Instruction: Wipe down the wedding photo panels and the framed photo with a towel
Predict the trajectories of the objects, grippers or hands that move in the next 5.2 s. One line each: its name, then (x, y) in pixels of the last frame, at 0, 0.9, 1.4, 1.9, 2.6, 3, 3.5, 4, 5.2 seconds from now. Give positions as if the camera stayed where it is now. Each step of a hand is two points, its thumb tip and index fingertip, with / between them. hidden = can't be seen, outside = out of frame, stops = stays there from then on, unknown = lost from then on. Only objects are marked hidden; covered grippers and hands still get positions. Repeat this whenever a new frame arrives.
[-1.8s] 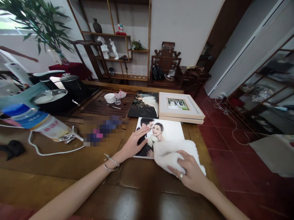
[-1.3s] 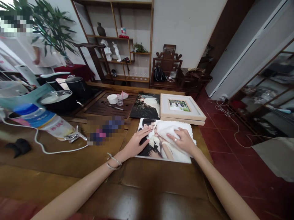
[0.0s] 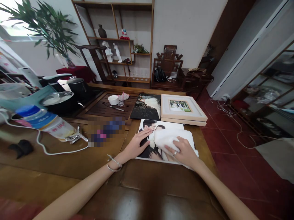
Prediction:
white towel: (175, 142) (178, 139) (177, 147) (184, 139) (178, 132) (180, 152) (176, 131) (172, 148) (156, 141)
left hand: (150, 141)/(154, 132) (150, 141)/(154, 132) (150, 140)/(155, 132) (150, 140)/(155, 132) (150, 141)/(155, 132) (150, 140)/(154, 132) (150, 141)/(155, 132) (150, 141)/(154, 131) (141, 133)/(144, 123)
right hand: (166, 146)/(174, 153) (169, 144)/(177, 151) (166, 151)/(173, 158) (175, 136)/(184, 144) (170, 128)/(180, 136) (170, 152)/(179, 161) (167, 127)/(176, 135) (161, 146)/(171, 155) (146, 150)/(152, 153)

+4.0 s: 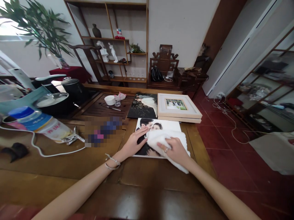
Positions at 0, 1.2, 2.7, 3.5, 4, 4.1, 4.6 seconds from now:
white towel: (168, 145) (153, 139) hidden (198, 128) (181, 128) (182, 129) (179, 137)
white wedding photo panel with yellow stand: (158, 138) (159, 138) hidden (163, 133) (159, 139) (159, 141) (157, 145)
left hand: (147, 139)/(151, 129) (138, 131)/(141, 122) (144, 135)/(145, 128) (135, 127)/(137, 125) (136, 127)/(136, 126) (137, 127)/(137, 127) (140, 129)/(139, 129)
right hand: (158, 143)/(167, 151) (143, 148)/(150, 150) unknown

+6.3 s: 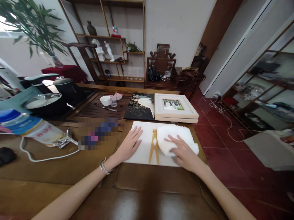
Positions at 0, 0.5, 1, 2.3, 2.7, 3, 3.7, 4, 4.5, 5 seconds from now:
white towel: (176, 140) (179, 151) (175, 132) (162, 150) (163, 139) (157, 157) (153, 158) (158, 136) (154, 149) (151, 126)
right hand: (180, 155)/(170, 156) (181, 167)/(170, 168) (175, 145)/(165, 141) (159, 167)/(149, 163) (157, 153)/(149, 150) (149, 173)/(145, 171) (143, 177)/(140, 174) (150, 150)/(145, 148) (155, 164)/(150, 167) (149, 132)/(141, 131)

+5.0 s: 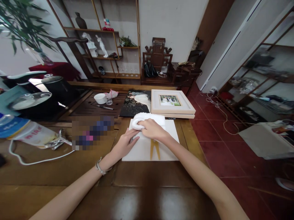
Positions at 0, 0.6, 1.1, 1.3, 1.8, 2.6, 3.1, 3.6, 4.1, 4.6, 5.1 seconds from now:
white towel: (148, 123) (175, 137) (173, 128) (173, 129) (175, 142) (175, 146) (163, 148) (160, 128) (159, 138) (158, 157) (157, 131)
left hand: (139, 137)/(143, 132) (139, 137)/(142, 130) (139, 138)/(141, 130) (139, 137)/(141, 130) (138, 138)/(141, 130) (139, 137)/(141, 130) (138, 137)/(141, 128) (137, 136)/(142, 128) (137, 136)/(142, 128) (136, 136)/(142, 128) (135, 135)/(138, 125)
right hand: (146, 129)/(138, 128) (180, 152)/(169, 152) (173, 140)/(164, 139) (173, 144)/(164, 143) (179, 157)/(168, 158) (178, 161)/(166, 161) (156, 167)/(150, 164) (157, 141)/(149, 139) (155, 153)/(149, 152) (147, 176)/(145, 171) (150, 146)/(145, 144)

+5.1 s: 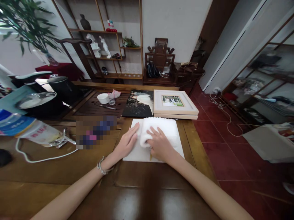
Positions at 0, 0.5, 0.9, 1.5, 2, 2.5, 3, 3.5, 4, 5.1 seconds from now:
white towel: (159, 132) (159, 146) (156, 122) (171, 124) (181, 150) (176, 131) (178, 137) (178, 142) (172, 129) (160, 132)
left hand: (137, 135)/(141, 125) (139, 136)/(143, 128) (139, 137)/(144, 129) stops
right hand: (152, 147)/(147, 144) (158, 162)/(154, 163) (154, 130)/(148, 131) (172, 133)/(166, 134) (185, 166)/(176, 169) (178, 144)/(170, 145) (182, 149)/(175, 152) (182, 156)/(172, 157) (171, 141)/(163, 140) (152, 148)/(147, 144)

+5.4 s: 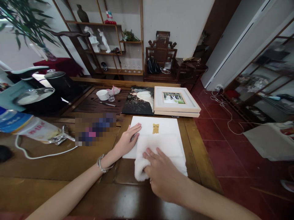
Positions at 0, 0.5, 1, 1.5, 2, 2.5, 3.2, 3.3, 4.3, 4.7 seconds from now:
white towel: (160, 155) (159, 134) (161, 131) (152, 152) (159, 124) (161, 122) (181, 148) (178, 137) (173, 133) (172, 134)
right hand: (150, 176)/(145, 170) (152, 148)/(147, 145) (156, 144)/(149, 141) (147, 170)/(143, 170) (156, 132)/(150, 133) (159, 127)/(154, 129) (191, 167)/(180, 169) (185, 151)/(178, 152) (175, 145)/(167, 148) (170, 146)/(161, 146)

